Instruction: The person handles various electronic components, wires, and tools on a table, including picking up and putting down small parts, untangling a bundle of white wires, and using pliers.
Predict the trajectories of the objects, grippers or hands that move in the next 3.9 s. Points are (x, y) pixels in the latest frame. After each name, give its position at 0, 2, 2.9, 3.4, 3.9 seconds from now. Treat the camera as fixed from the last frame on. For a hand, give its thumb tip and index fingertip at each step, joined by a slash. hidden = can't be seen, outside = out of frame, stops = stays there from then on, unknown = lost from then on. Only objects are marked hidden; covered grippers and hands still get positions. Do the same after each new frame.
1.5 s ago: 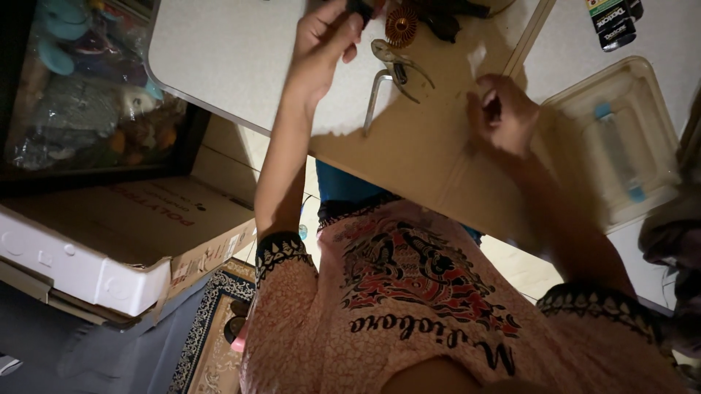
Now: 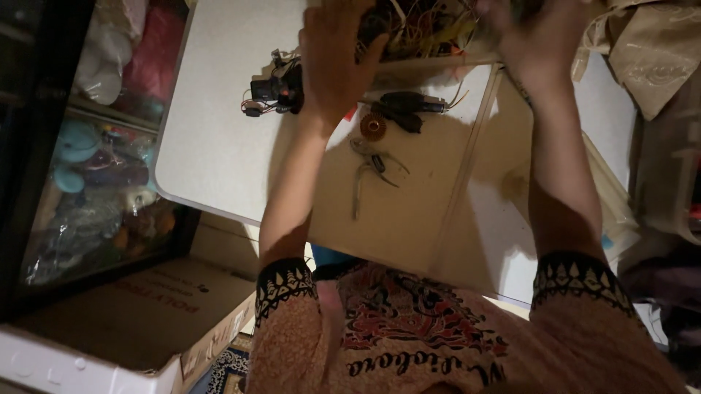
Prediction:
metal pliers: (377, 162) (377, 162) (377, 162) (384, 155) (392, 158)
clear plastic tub of wires and parts: (427, 42) (491, 141) stops
left hand: (382, 43)/(369, 5) (410, 82)/(406, 81) (351, 170)/(340, 173) (355, 171)/(349, 174) (365, 176)/(356, 176)

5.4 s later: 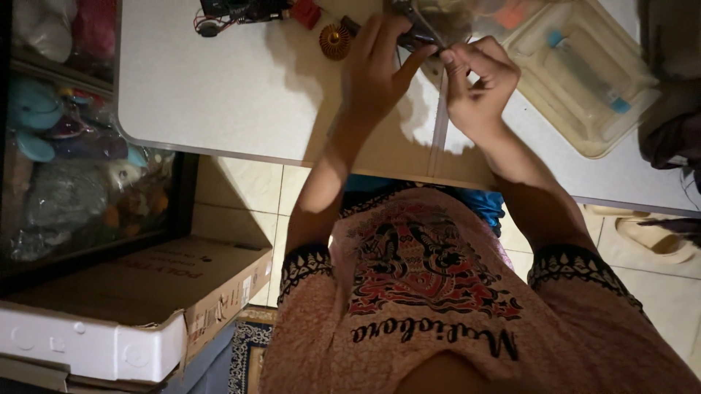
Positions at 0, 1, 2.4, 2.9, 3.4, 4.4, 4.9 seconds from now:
metal pliers: (423, 31) (478, 19) hidden hidden hidden hidden hidden
L-shaped metal hex key: (344, 106) (344, 106) (344, 106) (344, 106) (391, 77) outside hidden
left hand: (434, 46)/(408, 27) (470, 65)/(457, 46) outside (356, 108)/(339, 78) (381, 91)/(375, 54) (433, 72)/(425, 38) (434, 52)/(424, 41)
right hand: (447, 50)/(448, 51) (511, 61)/(514, 52) (563, 26)/(560, 6) (486, 95)/(483, 80) (472, 100)/(469, 87) outside unknown

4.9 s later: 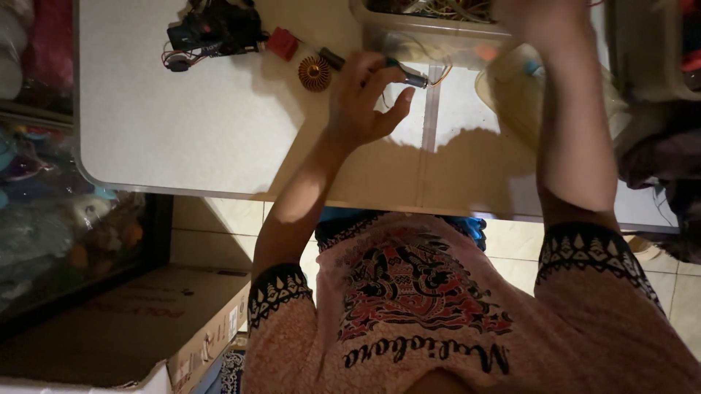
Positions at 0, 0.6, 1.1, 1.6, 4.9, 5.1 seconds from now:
left hand: (411, 87)/(400, 77) (387, 70)/(374, 74) (394, 86)/(399, 61) (412, 88)/(416, 67) (311, 105)/(303, 110) (311, 121)/(304, 102)

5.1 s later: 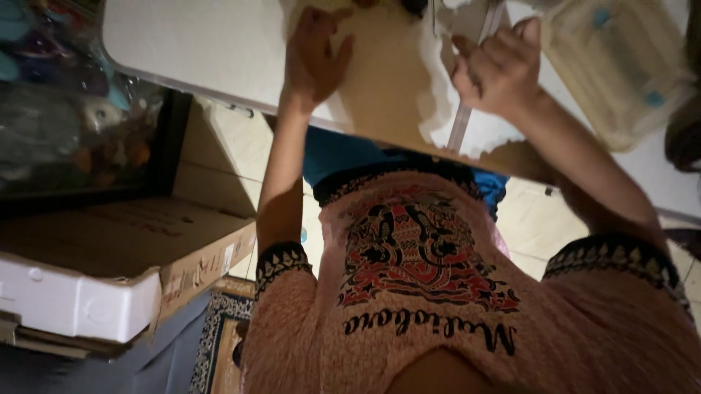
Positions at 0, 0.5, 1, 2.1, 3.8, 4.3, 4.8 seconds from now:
round finned copper heatsink: (365, 2) (365, 2) outside (473, 25) hidden hidden hidden
left hand: (349, 41)/(346, 16) (351, 17)/outside outside (467, 28)/outside unknown
right hand: (460, 58)/(458, 43) (465, 51)/(461, 33) (465, 43)/(463, 25) (496, 31)/(500, 13) unknown

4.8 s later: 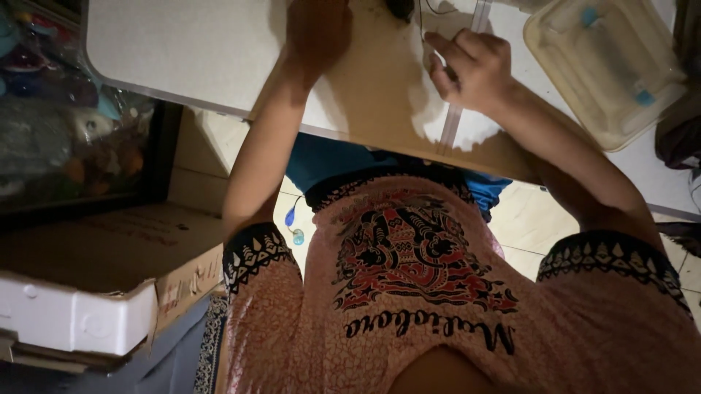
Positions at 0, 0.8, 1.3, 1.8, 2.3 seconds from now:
small red cube component: hidden outside outside outside (530, 2)
left hand: (343, 6)/outside outside outside outside (491, 35)/outside
right hand: (437, 57)/(429, 37) (438, 44)/(431, 30) (436, 44)/(432, 29) (465, 26)/outside (498, 39)/(522, 13)

